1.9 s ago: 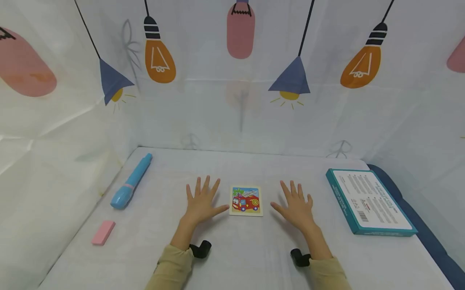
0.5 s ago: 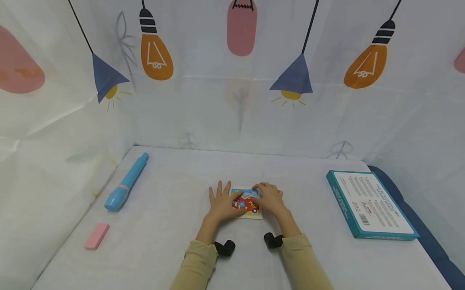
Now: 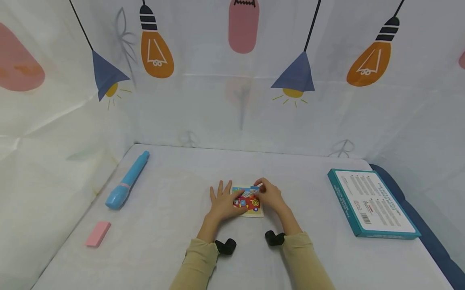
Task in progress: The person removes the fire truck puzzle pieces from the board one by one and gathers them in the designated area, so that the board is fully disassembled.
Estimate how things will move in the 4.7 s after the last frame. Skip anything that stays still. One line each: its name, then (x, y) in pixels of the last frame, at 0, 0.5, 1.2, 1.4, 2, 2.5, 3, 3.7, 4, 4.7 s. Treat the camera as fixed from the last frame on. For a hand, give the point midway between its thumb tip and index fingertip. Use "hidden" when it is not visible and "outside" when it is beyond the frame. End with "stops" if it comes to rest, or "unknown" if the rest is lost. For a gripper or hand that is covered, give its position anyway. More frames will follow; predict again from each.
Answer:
blue sky corner puzzle piece with red tab: (256, 189) (269, 187) (287, 188) (292, 189) (302, 190) (310, 190) (314, 193) hidden hidden (314, 195)
right hand: (256, 191) (272, 189) (292, 190) (297, 190) (308, 191) (316, 192) (320, 196) (317, 191) (307, 188) (287, 185)

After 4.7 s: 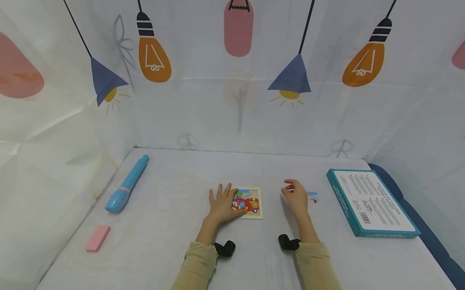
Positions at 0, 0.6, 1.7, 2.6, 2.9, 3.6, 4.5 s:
blue sky puzzle piece with green tab: (246, 193) (246, 193) (246, 193) (244, 191) (247, 189) (263, 186) (276, 187)
right hand: (286, 186) (272, 187) (254, 192) (248, 194) (253, 191) (270, 188) (284, 187)

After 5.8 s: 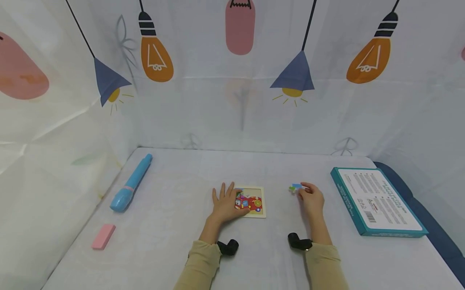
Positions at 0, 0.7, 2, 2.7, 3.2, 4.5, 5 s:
blue sky puzzle piece with green tab: (296, 188) (302, 189) (305, 192) (305, 192) hidden (306, 193) (306, 193)
right hand: (304, 188) (311, 190) (316, 194) (316, 194) (301, 186) (267, 186) (257, 187)

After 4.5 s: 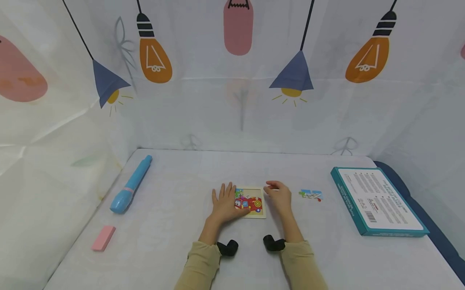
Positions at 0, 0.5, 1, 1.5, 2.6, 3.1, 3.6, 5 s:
green tree corner puzzle piece: (239, 193) (239, 193) (239, 193) (238, 191) (257, 185) (266, 186) (273, 185) (292, 191)
right hand: (267, 187) (257, 188) (246, 193) (241, 198) (261, 185) (269, 186) (278, 187) (299, 192)

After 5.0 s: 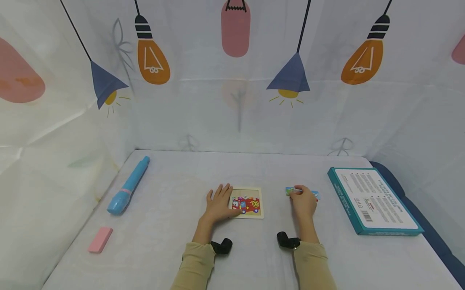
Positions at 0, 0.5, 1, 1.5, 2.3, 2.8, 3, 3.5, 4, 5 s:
red and yellow truck puzzle piece: (256, 203) (256, 203) (256, 203) (256, 203) (255, 203) (254, 203) (254, 202) (254, 203) (255, 202) (287, 195)
left hand: (237, 201) (237, 201) (237, 201) (236, 200) (244, 206) (246, 206) (249, 207) stops
right hand: (296, 192) (294, 189) (277, 189) (265, 192) (257, 204) (258, 203) (259, 202) (259, 202) (257, 201) (293, 194)

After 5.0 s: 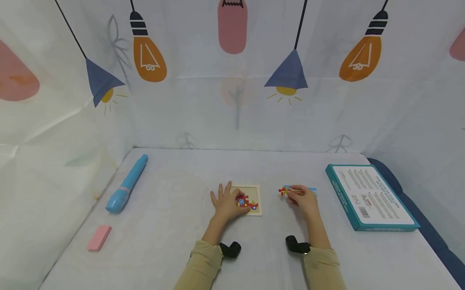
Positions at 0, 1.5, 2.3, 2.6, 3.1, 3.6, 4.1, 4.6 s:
red and yellow truck puzzle piece: (285, 192) (312, 199) stops
right hand: (291, 191) (320, 201) (325, 201) (319, 195) (294, 190) (276, 189) (255, 196) (244, 200)

